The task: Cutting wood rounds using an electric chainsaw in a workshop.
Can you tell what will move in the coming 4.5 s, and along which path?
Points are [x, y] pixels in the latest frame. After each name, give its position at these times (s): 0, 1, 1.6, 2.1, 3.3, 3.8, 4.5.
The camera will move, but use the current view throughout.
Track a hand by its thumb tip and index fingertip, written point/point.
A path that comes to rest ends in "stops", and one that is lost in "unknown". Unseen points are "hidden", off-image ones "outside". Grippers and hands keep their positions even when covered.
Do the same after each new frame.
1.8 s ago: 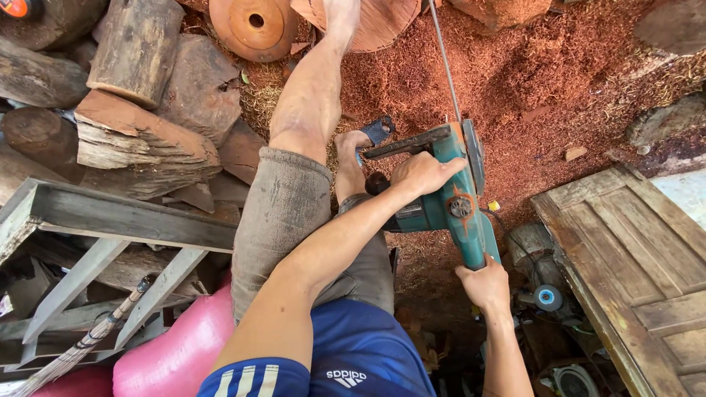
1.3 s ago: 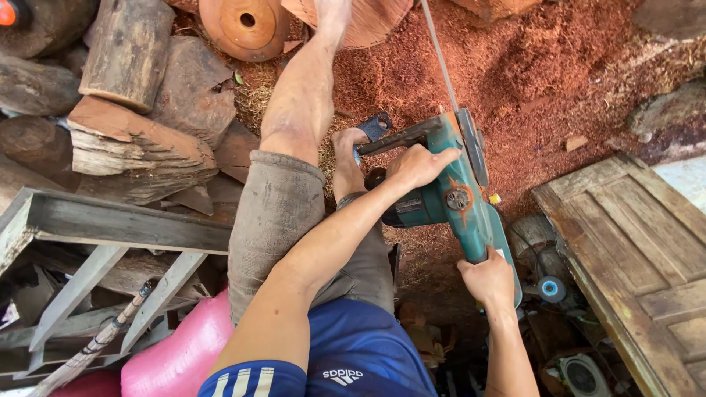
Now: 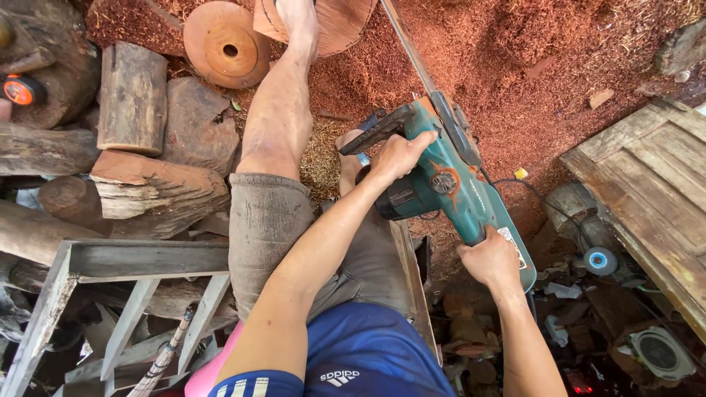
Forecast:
teal electric chainsaw: [441, 171] [414, 213] [372, 228] [364, 219] stops
left hand: [434, 134]/[412, 167] [428, 197]/[391, 206] [387, 212]/[349, 215] [373, 200]/[337, 204] [375, 195]/[341, 199] stops
right hand: [464, 247]/[485, 233] [404, 281]/[416, 268] [358, 290]/[370, 280] [355, 286]/[367, 275] [356, 283]/[366, 271] stops

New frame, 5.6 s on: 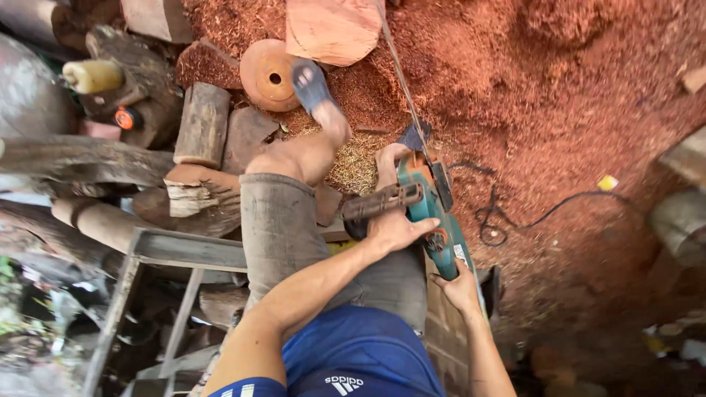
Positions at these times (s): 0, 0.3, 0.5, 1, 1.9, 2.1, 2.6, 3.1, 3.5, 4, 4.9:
teal electric chainsaw: [428, 210] [407, 166] [383, 136] [347, 113] [354, 113] [357, 118] [357, 120] [374, 127] [413, 172] [431, 197] [435, 167]
reddish wood round: [334, 22] [334, 22] [334, 22] [332, 10] [355, 24] [350, 22] [331, 13] [324, 11] stops
left hand: [435, 225]/[412, 201] [414, 182]/[400, 180] [389, 145]/[379, 160] [354, 123]/[353, 130] [361, 126]/[355, 127] [365, 130]/[360, 130] [369, 135]/[359, 132] [379, 143]/[371, 139] [410, 189]/[390, 172] [435, 186]/[401, 191] [436, 151]/[406, 164]
right hand: [431, 277]/[443, 258] [496, 194]/[488, 178] [462, 58]/[473, 50] outside [385, 36]/[401, 35] [390, 21]/[404, 23] [358, 57]/[363, 57] [379, 71]/[393, 59] [437, 237]/[462, 210] [436, 275]/[446, 267] [453, 250]/[474, 244]

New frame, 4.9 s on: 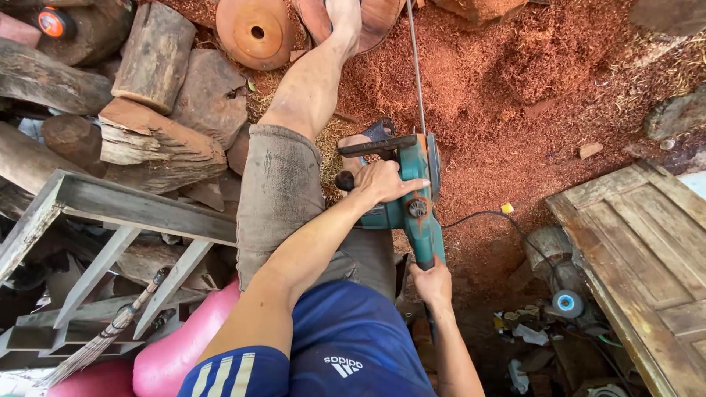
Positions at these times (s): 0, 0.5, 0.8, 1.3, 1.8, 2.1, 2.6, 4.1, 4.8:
right hand: [411, 264]/[426, 261] [413, 263]/[424, 261] [413, 261]/[424, 258] [415, 262]/[423, 262] [415, 264]/[419, 262] [413, 263]/[418, 262] [406, 263]/[414, 261] [406, 258]/[411, 259] [400, 262]/[406, 264]

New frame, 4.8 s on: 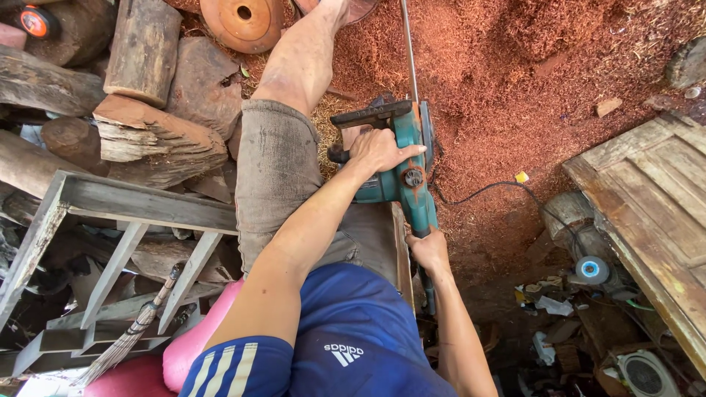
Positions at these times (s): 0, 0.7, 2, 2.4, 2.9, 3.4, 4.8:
teal electric chainsaw: [411, 165] [408, 172] [406, 176] [405, 165] [405, 167] [403, 171] [405, 153]
left hand: [425, 151]/[389, 156] [422, 159]/[388, 162] [418, 164]/[386, 165] [419, 151]/[384, 153] [418, 153]/[383, 157] [415, 158]/[380, 160] [418, 140]/[383, 140]
right hand: [409, 237]/[416, 238] [405, 242]/[410, 243] [402, 246]/[406, 246] [403, 237]/[407, 235] [402, 238]/[406, 238] [400, 239]/[404, 239] [403, 224]/[409, 221]

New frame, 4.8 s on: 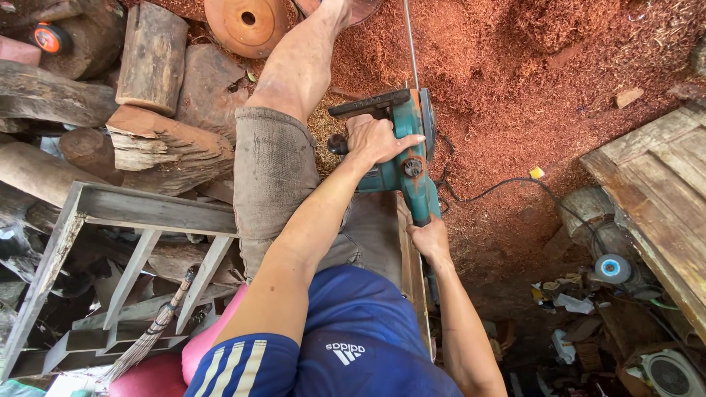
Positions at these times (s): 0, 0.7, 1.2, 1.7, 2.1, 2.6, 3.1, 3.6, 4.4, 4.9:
teal electric chainsaw: [410, 156] [407, 177] [403, 201] [378, 195] [371, 189] [371, 185] [370, 183] [371, 180] [369, 191] [366, 195]
left hand: [423, 143]/[387, 143] [420, 163]/[384, 165] [419, 194]/[382, 187] [398, 188]/[363, 181] [389, 178]/[356, 171] [390, 174]/[353, 167] [386, 171]/[354, 163] [387, 168]/[354, 161] [381, 177]/[353, 169] [377, 183]/[349, 176]
right hand: [411, 228]/[417, 224] [404, 245]/[408, 241] [390, 264]/[397, 255] [363, 258]/[373, 250] [354, 252]/[366, 244] [354, 250]/[368, 239] [355, 247]/[370, 238] [358, 245]/[373, 234] [356, 256]/[372, 247] [353, 260]/[367, 252]

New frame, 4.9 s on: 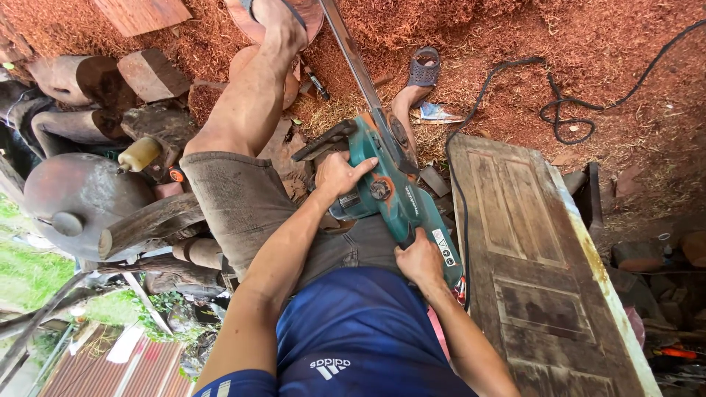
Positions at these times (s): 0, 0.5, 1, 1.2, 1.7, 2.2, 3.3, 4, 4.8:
teal electric chainsaw: [381, 179] [381, 177] [380, 176] [381, 175] [378, 174] [384, 175] [408, 109] [442, 65] [437, 60]
left hand: [376, 163]/[356, 169] [376, 160]/[358, 166] [376, 158]/[357, 165] [376, 158]/[357, 165] [374, 156]/[356, 164] [381, 159]/[357, 167] [357, 90]/[373, 120] [405, 54]/[407, 89] [403, 45]/[404, 85]
right hand: [398, 248]/[417, 234] [398, 245]/[417, 230] [397, 245]/[416, 230] [398, 244]/[418, 228] [398, 242]/[417, 227] [402, 244]/[421, 226] [488, 209]/[515, 183] [532, 147]/[556, 122] [527, 138]/[547, 116]

